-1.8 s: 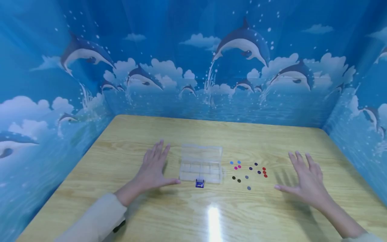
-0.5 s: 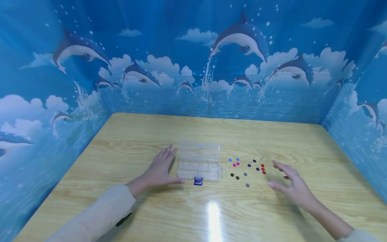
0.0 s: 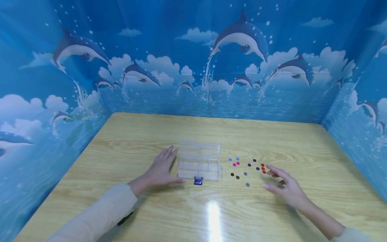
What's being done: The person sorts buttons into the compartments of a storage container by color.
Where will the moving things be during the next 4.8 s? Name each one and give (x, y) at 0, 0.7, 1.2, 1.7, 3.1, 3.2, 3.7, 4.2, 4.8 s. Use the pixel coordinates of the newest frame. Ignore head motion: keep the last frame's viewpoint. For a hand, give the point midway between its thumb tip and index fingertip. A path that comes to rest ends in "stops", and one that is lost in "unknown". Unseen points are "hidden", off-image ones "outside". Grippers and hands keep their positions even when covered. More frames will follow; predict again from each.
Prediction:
right hand: (265, 176) (257, 183) (251, 183) (249, 184) stops

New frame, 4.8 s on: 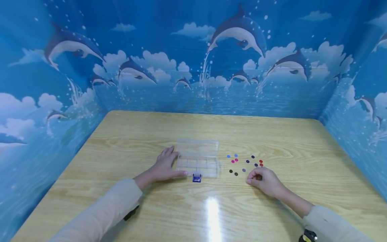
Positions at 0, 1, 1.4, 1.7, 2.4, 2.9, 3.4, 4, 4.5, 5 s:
gray button: (247, 180) (244, 178) (244, 176) (241, 175) (234, 168) (230, 165) (224, 162) (216, 160) (213, 161) (212, 161)
right hand: (247, 182) (245, 177) (245, 177) (242, 175) (235, 168) (231, 165) (225, 162) (218, 159) (215, 160) (214, 160)

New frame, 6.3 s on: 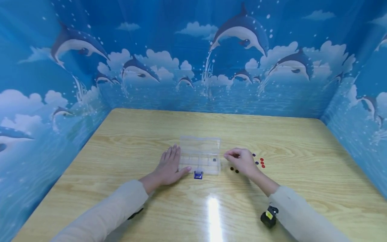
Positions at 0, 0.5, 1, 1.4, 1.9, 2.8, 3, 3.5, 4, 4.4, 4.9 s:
right hand: (225, 156) (233, 157) (235, 160) (240, 163) (243, 165) (242, 168) stops

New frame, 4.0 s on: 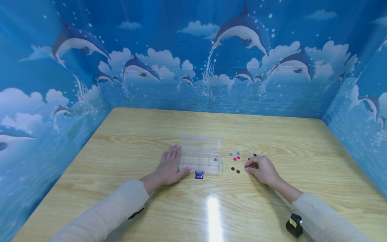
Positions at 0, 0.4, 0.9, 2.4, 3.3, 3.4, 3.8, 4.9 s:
gray button: (246, 167) (246, 168) (245, 168) (232, 160) (220, 157) (218, 157) (216, 157) (213, 159)
right hand: (245, 168) (246, 169) (245, 169) (234, 160) (221, 156) (220, 156) (218, 157) (216, 156)

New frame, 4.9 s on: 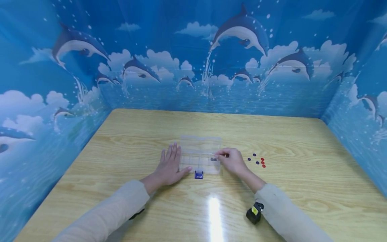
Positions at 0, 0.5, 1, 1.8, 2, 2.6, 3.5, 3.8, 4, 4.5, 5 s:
right hand: (215, 156) (221, 157) (227, 160) (234, 160) (234, 160) stops

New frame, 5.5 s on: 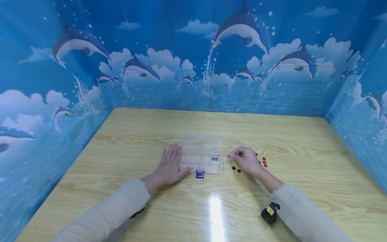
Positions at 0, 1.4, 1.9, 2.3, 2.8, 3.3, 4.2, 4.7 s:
pink button: (229, 157) (214, 153) (210, 155) (207, 157) (206, 161) stops
right hand: (231, 156) (216, 153) (212, 156) (209, 157) (206, 157) (208, 156) (218, 156) (226, 157)

